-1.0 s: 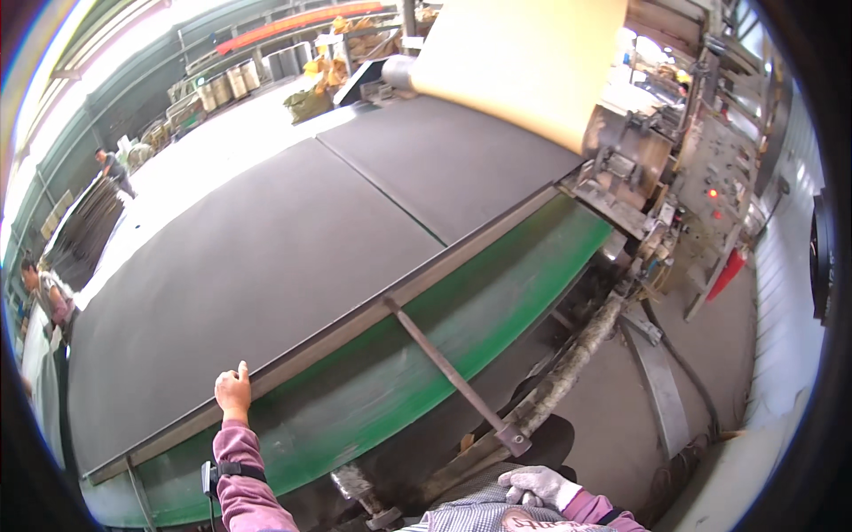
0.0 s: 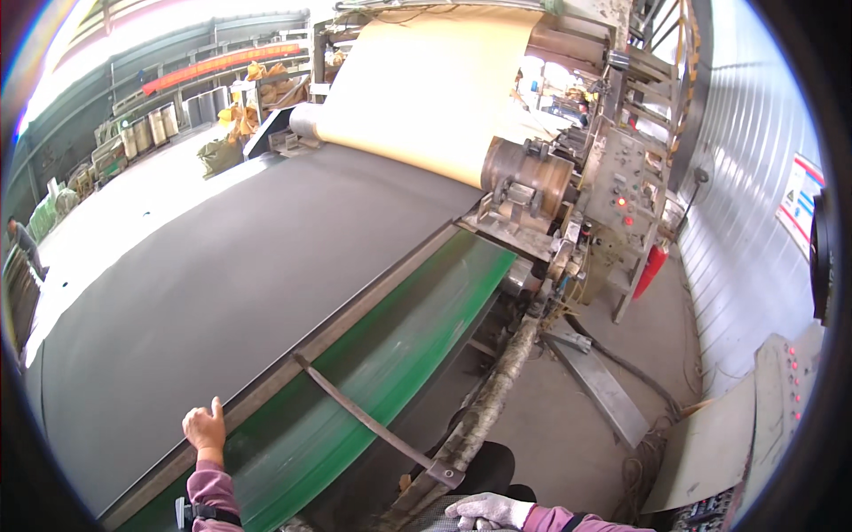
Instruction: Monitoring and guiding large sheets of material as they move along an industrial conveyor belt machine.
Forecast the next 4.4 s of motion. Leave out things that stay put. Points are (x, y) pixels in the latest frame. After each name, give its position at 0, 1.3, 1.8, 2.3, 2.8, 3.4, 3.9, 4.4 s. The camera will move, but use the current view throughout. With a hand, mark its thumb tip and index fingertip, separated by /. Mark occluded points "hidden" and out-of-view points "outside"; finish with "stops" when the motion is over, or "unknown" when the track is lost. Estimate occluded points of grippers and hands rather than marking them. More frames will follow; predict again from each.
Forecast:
large dark gray sheet: (253, 266) (238, 290) (295, 238) (321, 227) (321, 227) (321, 227) hidden hidden
large dark gray sheet: hidden hidden hidden (118, 357) (140, 352) (178, 320) (250, 267) (287, 235)
left hand: (214, 400)/(207, 418) (276, 363)/(267, 370) (208, 400)/(206, 412) (263, 376)/(264, 364) (168, 439)/(150, 443) (170, 413)/(170, 429) (212, 401)/(205, 418) (297, 342)/(283, 364)
right hand: (461, 507)/(451, 512) (469, 505)/(458, 509) (459, 506)/(451, 511) (458, 509)/(451, 516) (462, 510)/(454, 514) (461, 509)/(451, 513) (517, 495)/(509, 498) (560, 476)/(555, 480)

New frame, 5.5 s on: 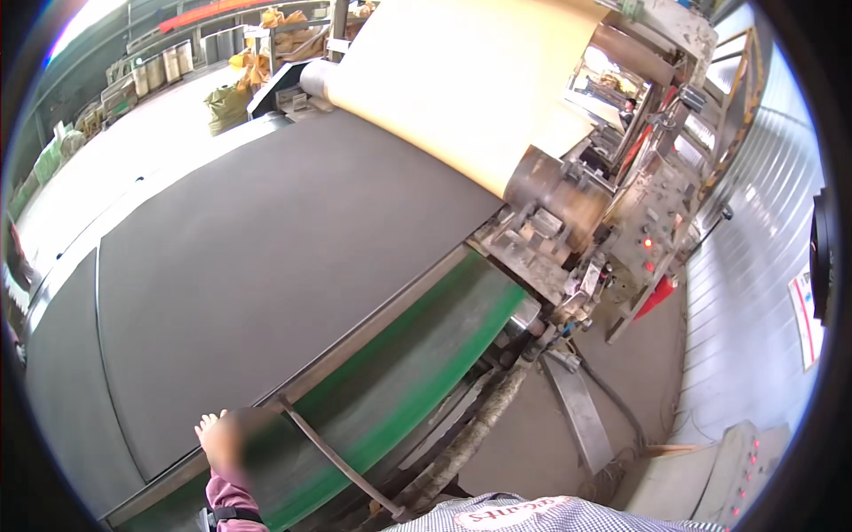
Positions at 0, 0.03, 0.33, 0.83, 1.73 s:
large dark gray sheet: (286, 259) (291, 259) (275, 267) (269, 256) (269, 256)
large dark gray sheet: (73, 386) (73, 386) (73, 386) (79, 403) (195, 308)
left hand: (226, 415)/(216, 414) (232, 411)/(219, 412) (293, 378)/(280, 378) (229, 411)/(214, 398) (196, 437)/(195, 433)
right hand: (501, 490)/(501, 492) (502, 491)/(502, 493) (508, 486)/(508, 489) (510, 475)/(511, 480) (523, 494)/(524, 498)

